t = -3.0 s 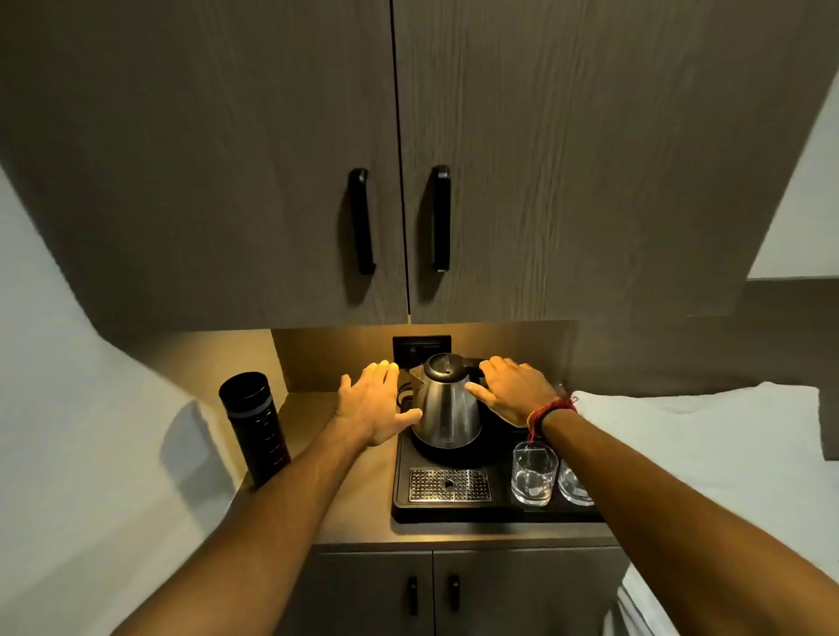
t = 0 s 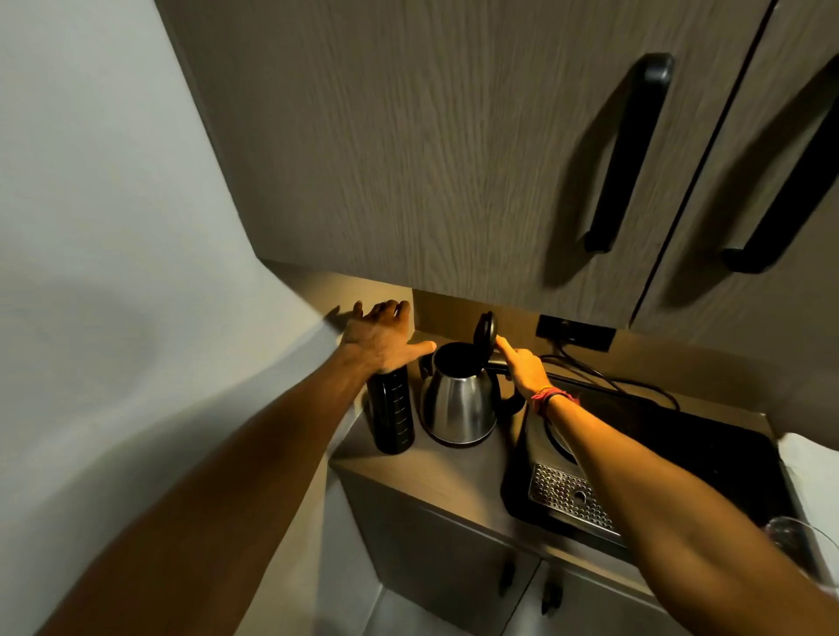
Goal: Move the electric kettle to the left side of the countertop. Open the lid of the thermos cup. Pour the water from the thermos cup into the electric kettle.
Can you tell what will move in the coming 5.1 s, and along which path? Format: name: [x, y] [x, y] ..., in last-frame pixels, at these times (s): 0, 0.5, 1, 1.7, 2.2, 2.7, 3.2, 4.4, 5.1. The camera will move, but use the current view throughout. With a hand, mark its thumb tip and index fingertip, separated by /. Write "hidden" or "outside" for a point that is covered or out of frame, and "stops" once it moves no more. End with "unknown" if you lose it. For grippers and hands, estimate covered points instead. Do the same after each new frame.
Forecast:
black thermos cup: [389, 404] [389, 404] [389, 404] [389, 404] [389, 404] [386, 406] [394, 407] [412, 370] [413, 368]
round black thermos lid: [384, 338] [388, 336] [425, 350] [460, 466] [451, 467] stops
left hand: [431, 345]/[402, 303] [402, 354]/[390, 307] [444, 371]/[424, 328] [470, 482]/[459, 440] [445, 389]/[426, 352] [416, 384]/[374, 363] [421, 391]/[389, 369] [434, 382]/[401, 351] [433, 381]/[402, 349]
right hand: [496, 341]/[496, 356] [495, 342]/[510, 319] [495, 342]/[524, 320] [494, 343]/[523, 323] [499, 355]/[504, 331] [496, 346]/[502, 345] [500, 349]/[501, 350] [495, 342]/[503, 349] [495, 342]/[506, 345]

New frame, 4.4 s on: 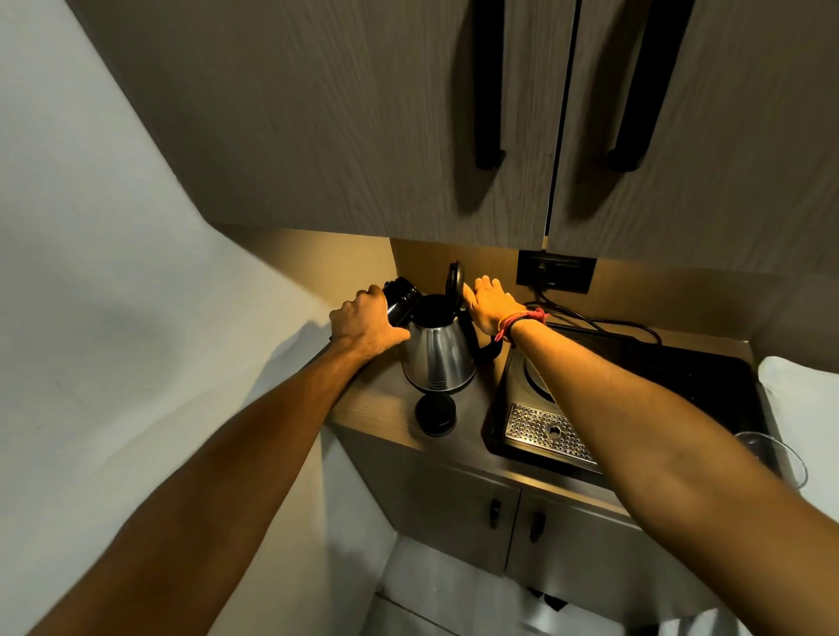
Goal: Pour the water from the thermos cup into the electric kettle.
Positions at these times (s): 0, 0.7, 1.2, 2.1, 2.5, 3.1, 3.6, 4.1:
black thermos cup: [376, 319] [379, 317] [379, 317] [370, 319] [365, 320] [356, 327] [358, 326] [373, 345]

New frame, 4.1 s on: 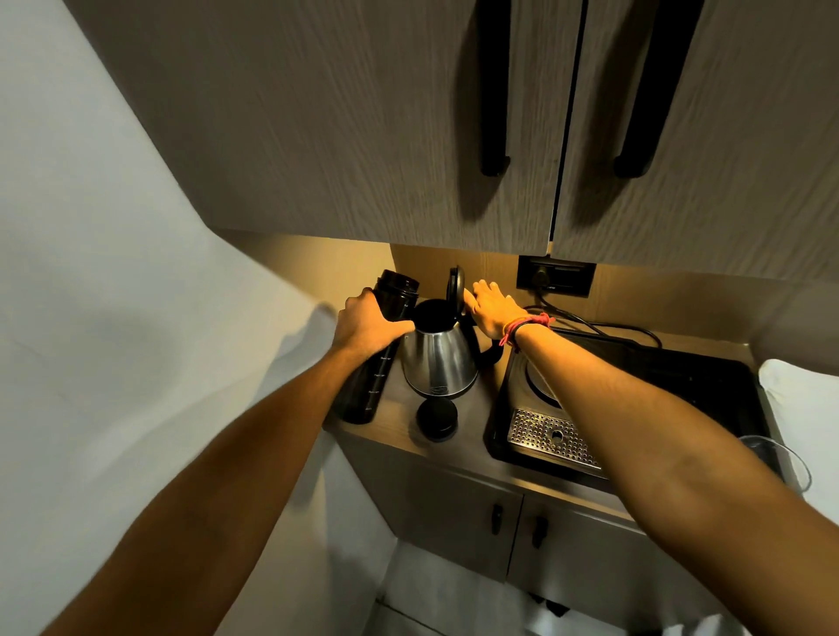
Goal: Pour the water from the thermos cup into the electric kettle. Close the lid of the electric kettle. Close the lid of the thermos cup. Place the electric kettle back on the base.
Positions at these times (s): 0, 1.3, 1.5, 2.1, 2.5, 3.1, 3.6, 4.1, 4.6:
black thermos cup: [375, 350] [354, 361] [352, 362] [344, 359] [344, 359] [348, 376] [359, 366] [365, 363] [362, 353]
round black thermos lid: [437, 418] [437, 418] [437, 418] [430, 420] [421, 364] [380, 284] [353, 301] [351, 304] [348, 310]
left hand: [411, 326]/[382, 310] [386, 352]/[349, 324] [385, 355]/[350, 325] [383, 422]/[349, 383] [399, 413]/[396, 376] [376, 322]/[366, 263] [369, 323]/[346, 271] [356, 335]/[364, 273] [414, 326]/[424, 259]
right hand: [475, 299]/[479, 299] [409, 325]/[413, 299] [408, 327]/[411, 300] [424, 444]/[420, 404] [404, 392]/[412, 345] [349, 304]/[360, 264] [372, 367]/[379, 315] [363, 361]/[372, 326] [439, 317]/[442, 285]

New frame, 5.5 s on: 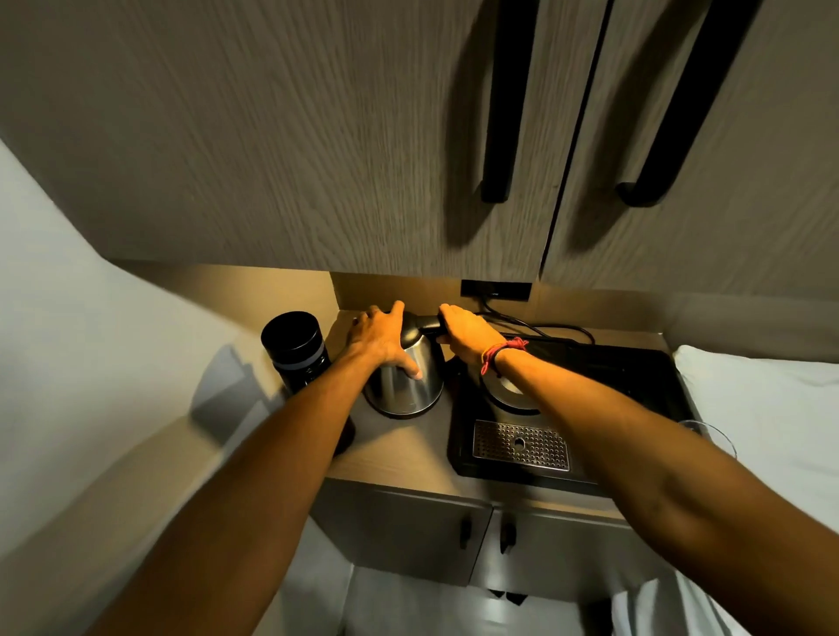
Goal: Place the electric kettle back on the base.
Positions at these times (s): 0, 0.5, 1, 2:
stainless steel electric kettle: [405, 370] [484, 337] [534, 355] [548, 364]
left hand: [419, 381]/[396, 323] [513, 345]/[485, 291] [559, 369]/[540, 298] [571, 372]/[534, 280]
right hand: [447, 330]/[451, 317] [544, 310]/[546, 303] [588, 334]/[594, 323] [599, 361]/[616, 288]

